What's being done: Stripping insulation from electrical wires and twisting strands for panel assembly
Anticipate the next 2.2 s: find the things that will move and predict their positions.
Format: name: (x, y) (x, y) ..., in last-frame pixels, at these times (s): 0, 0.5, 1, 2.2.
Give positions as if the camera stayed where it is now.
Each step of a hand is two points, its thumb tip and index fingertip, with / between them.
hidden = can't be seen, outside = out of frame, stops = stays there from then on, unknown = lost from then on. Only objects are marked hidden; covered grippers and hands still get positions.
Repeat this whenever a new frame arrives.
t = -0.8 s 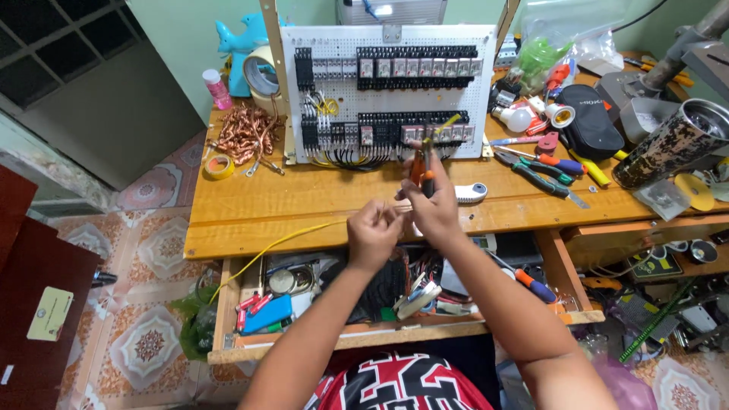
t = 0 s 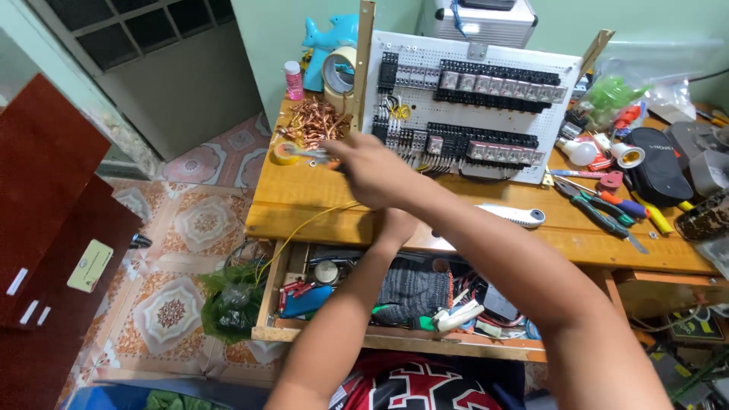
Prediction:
orange-handled pliers: (316, 155) (279, 135) (285, 143) (445, 198)
long yellow wire: (305, 223) (290, 237) (309, 225) (325, 216)
left hand: (414, 181)/(416, 184) (416, 186)/(418, 194) (404, 194)/(408, 195) (422, 186)/(423, 188)
right hand: (347, 172)/(322, 145) (254, 161)/(255, 156) (303, 161)/(275, 141) (456, 217)/(444, 180)

